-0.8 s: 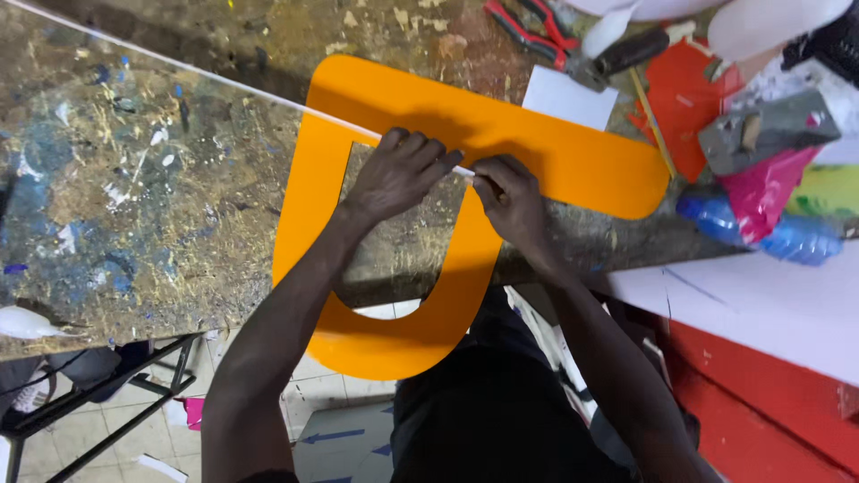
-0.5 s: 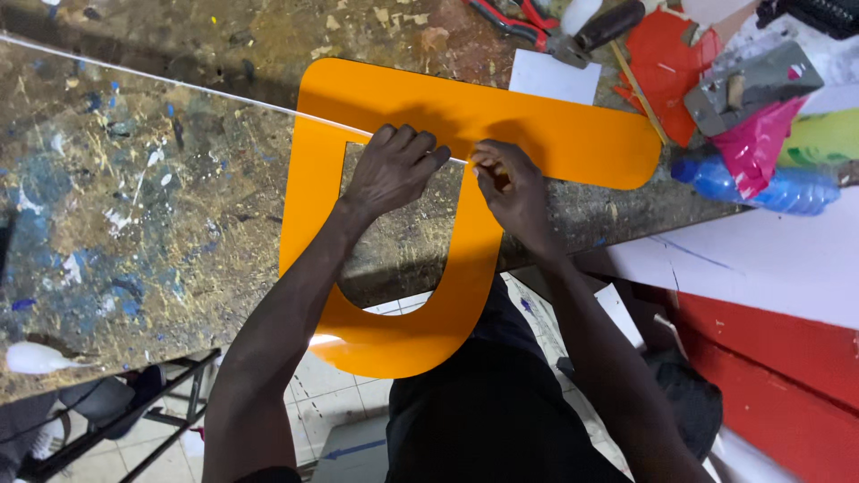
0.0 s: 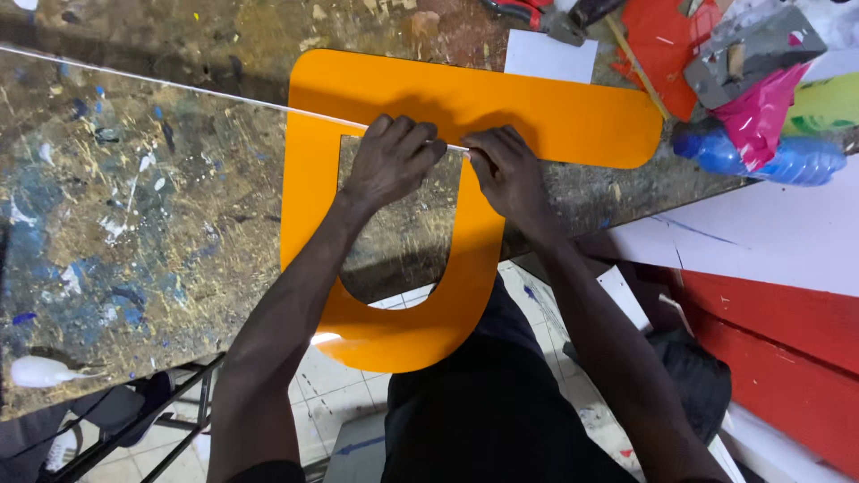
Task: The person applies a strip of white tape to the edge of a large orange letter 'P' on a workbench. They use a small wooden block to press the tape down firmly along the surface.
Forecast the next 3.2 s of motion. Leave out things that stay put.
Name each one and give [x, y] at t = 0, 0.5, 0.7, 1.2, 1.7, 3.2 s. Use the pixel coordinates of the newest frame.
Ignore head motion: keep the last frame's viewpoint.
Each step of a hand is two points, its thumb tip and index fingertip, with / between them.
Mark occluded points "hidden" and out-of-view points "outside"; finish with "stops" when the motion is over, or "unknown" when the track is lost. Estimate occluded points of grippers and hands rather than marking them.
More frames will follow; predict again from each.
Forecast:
right hand: [468, 154]/[463, 146] [469, 151]/[467, 148] [470, 152]/[467, 149] [475, 152]/[470, 146] [477, 153]/[471, 146] [564, 23]/outside

